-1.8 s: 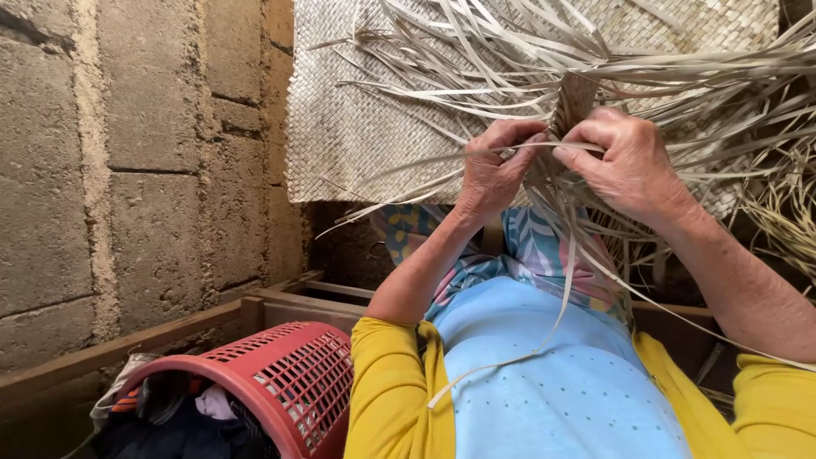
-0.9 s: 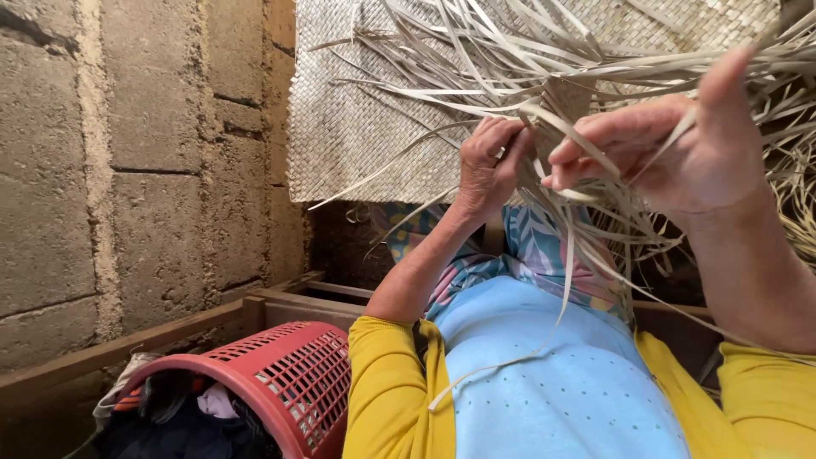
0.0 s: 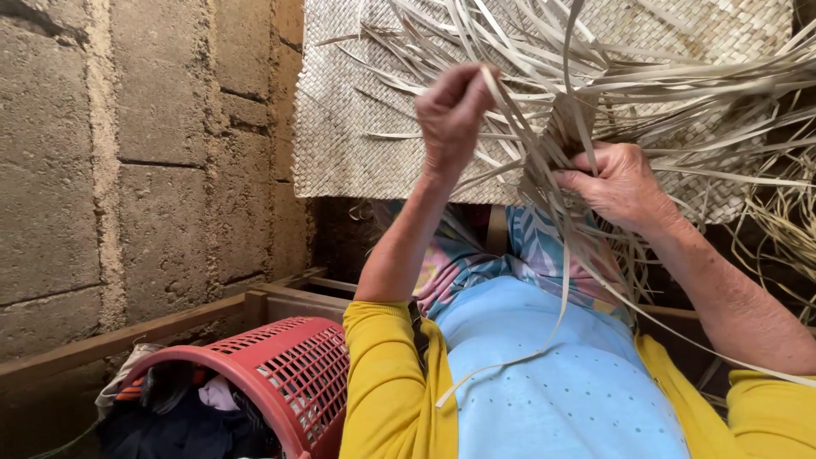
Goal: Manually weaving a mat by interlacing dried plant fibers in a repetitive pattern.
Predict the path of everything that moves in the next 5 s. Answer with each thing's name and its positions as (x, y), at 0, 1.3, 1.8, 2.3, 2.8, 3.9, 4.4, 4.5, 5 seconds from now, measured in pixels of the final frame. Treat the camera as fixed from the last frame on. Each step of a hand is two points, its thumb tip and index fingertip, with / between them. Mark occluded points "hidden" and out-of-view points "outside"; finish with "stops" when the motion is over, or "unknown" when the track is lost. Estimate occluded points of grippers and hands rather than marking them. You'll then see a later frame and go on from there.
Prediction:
partly woven piece with loose dried fiber strips: (570, 128) (536, 130) (530, 140) (528, 123) (519, 105) (543, 122) (537, 135) (535, 136) (560, 119)
left hand: (488, 76)/(495, 74) (516, 133)/(506, 130) (517, 140)/(509, 138) (506, 125)/(503, 124) (504, 118)/(501, 112) (525, 128)/(523, 123) (530, 134)/(523, 133) (507, 131)/(515, 133) (531, 156)/(508, 131)
right hand: (553, 178)/(552, 174) (538, 185)/(566, 157) (500, 206)/(538, 171) (566, 279)/(584, 219) (512, 129)/(523, 118) (527, 145)/(522, 136) (405, 343)/(376, 339) (422, 328)/(403, 313) (558, 153)/(575, 146)

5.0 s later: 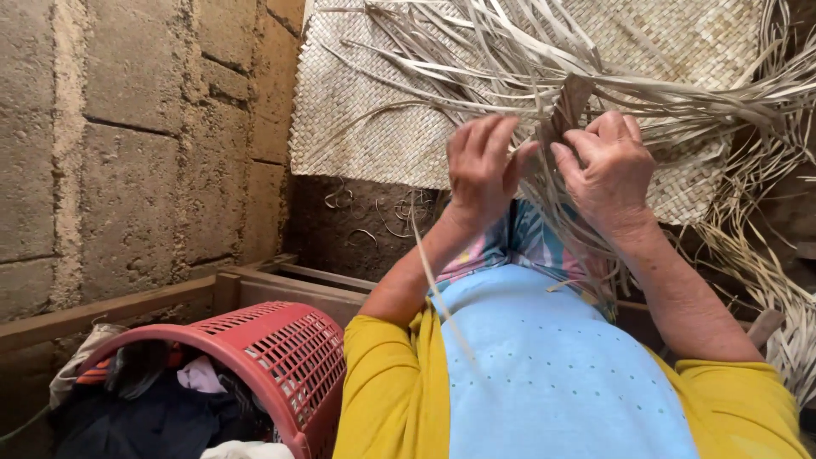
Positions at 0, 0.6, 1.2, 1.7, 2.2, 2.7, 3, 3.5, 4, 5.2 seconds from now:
partly woven piece with loose dried fiber strips: (562, 112) (555, 114) (530, 127) (522, 127) (522, 127) (529, 129) (526, 127) (541, 125) (534, 130) (542, 136)
left hand: (537, 143)/(518, 118) (517, 130)/(514, 127) (509, 149)/(511, 145) (502, 144)/(512, 137) (507, 141)/(498, 153) (511, 139)/(511, 135) (513, 138)/(511, 133) (518, 140)/(516, 131) (513, 150)/(516, 145) (513, 141)/(510, 144)
right hand: (554, 146)/(569, 140) (545, 143)/(558, 142) (539, 149)/(548, 146) (506, 136)/(507, 124) (493, 126)/(494, 132) (507, 165)/(504, 163) (523, 156)/(528, 142) (530, 161)/(537, 157) (532, 131)/(512, 129) (519, 181)/(531, 188)

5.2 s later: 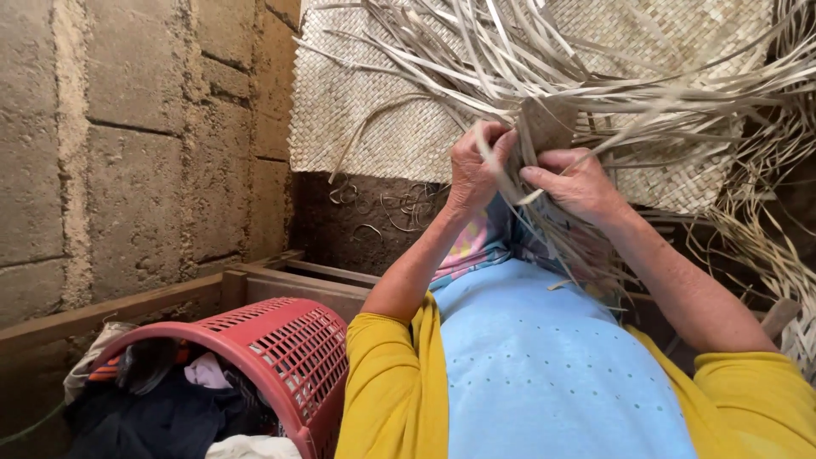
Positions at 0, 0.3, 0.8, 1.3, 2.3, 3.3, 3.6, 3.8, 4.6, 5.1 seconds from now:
left hand: (514, 134)/(510, 136) (500, 130)/(500, 131) (487, 135)/(487, 142) (522, 134)/(519, 132) (526, 127)/(518, 122) (496, 154)/(501, 174) (516, 142)/(492, 123) (511, 133)/(505, 127) (518, 123)/(512, 125) (514, 126)/(523, 119)
right hand: (521, 174)/(534, 181) (515, 177)/(518, 166) (596, 237)/(560, 225) (529, 167)/(539, 180) (530, 125)/(525, 107) (544, 132)/(561, 126) (547, 133)/(556, 126) (540, 137)/(549, 125) (521, 110)/(512, 112) (528, 134)/(523, 136)

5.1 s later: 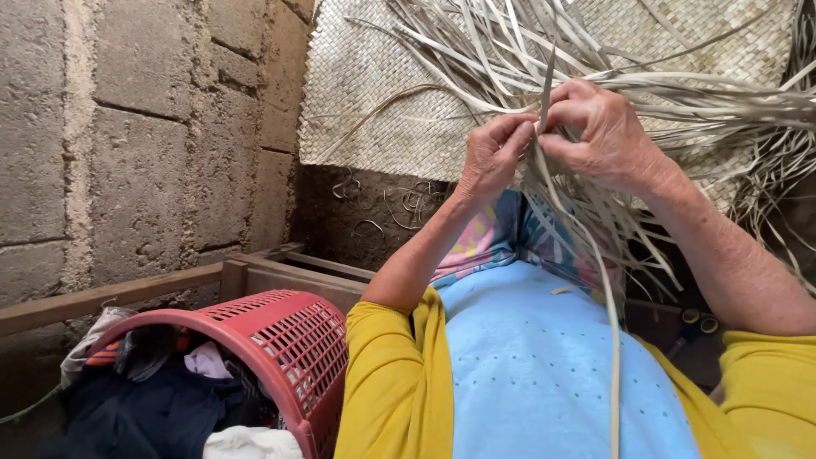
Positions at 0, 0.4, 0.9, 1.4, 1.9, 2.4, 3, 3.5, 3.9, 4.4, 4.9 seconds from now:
left hand: (532, 127)/(541, 120) (542, 129)/(545, 126) (545, 131)/(544, 117) (539, 137)/(543, 126) (531, 133)/(529, 140) (542, 130)/(538, 131) (506, 112)/(505, 114) (547, 121)/(536, 117) (536, 125)/(528, 116) (542, 126)/(539, 126) (511, 158)/(500, 187)
right hand: (547, 136)/(542, 137) (547, 132)/(558, 128) (559, 157)/(557, 149) (560, 120)/(537, 122) (708, 61)/(570, 119) (539, 154)/(554, 171) (543, 158)/(565, 175) (549, 143)/(547, 125) (541, 121)/(530, 112) (526, 130)/(533, 130) (559, 127)/(581, 122)

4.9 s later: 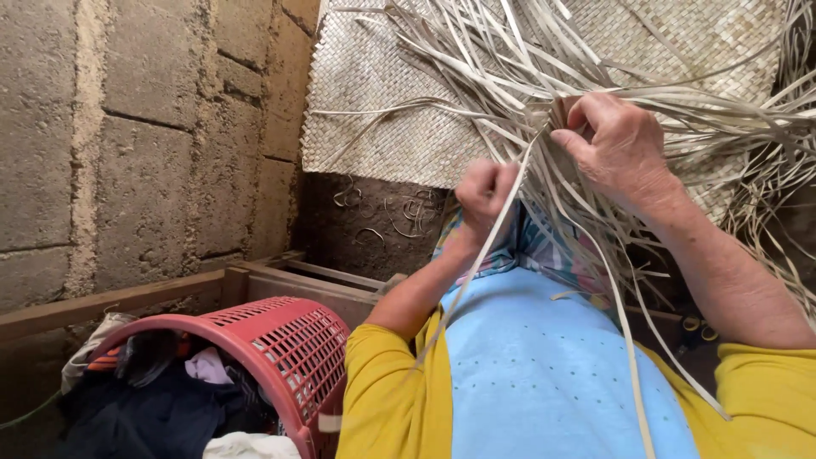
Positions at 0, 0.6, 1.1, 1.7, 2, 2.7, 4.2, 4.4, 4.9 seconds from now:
partly woven piece with loose dried fiber strips: (553, 122) (550, 127) (544, 131) (549, 130) (549, 129) (550, 130) (542, 131) (545, 133) (536, 129)
left hand: (509, 165)/(499, 193) (528, 136)/(524, 136) (526, 144)/(534, 141) (530, 136)/(528, 133) (519, 140)/(535, 135) (531, 127)/(540, 123) (515, 127)/(513, 151) (523, 128)/(524, 135) (529, 126)/(522, 124)
right hand: (556, 135)/(577, 130) (575, 138)/(575, 130) (540, 165)/(540, 118) (518, 123)/(519, 120) (549, 123)/(531, 125) (540, 148)/(527, 147) (535, 131)/(534, 123) (517, 174)/(522, 164) (524, 136)/(520, 125)

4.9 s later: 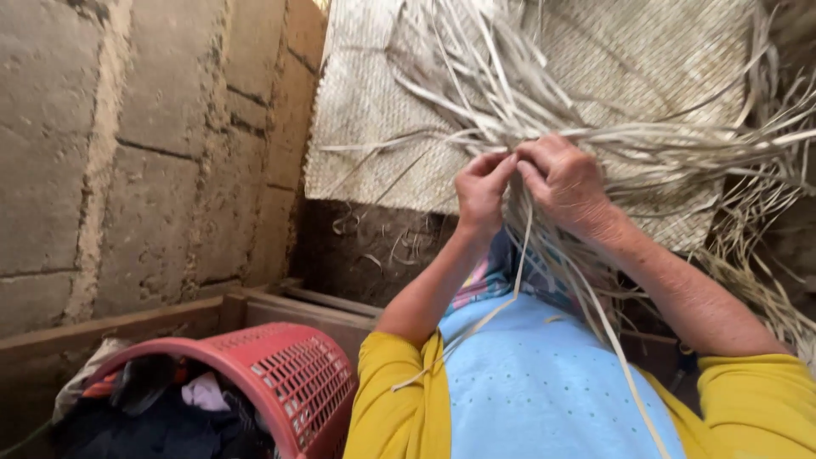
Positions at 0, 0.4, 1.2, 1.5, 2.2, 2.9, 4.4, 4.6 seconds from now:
partly woven piece with loose dried fiber strips: (529, 156) (536, 155) (553, 155) (539, 155) (534, 162) (529, 161) (540, 163) (538, 163)
left hand: (522, 153)/(516, 151) (521, 158)/(509, 147) (529, 153)/(530, 153) (504, 148)/(512, 154) (516, 159)/(512, 155) (509, 162)/(515, 168) (523, 164)/(523, 156) (521, 162)/(521, 155)
right hand: (518, 163)/(514, 152) (518, 153)/(515, 151) (488, 208)/(488, 208) (539, 157)/(551, 155) (535, 170)/(541, 174) (508, 155)/(510, 147) (538, 176)/(539, 174) (536, 181)/(535, 178)

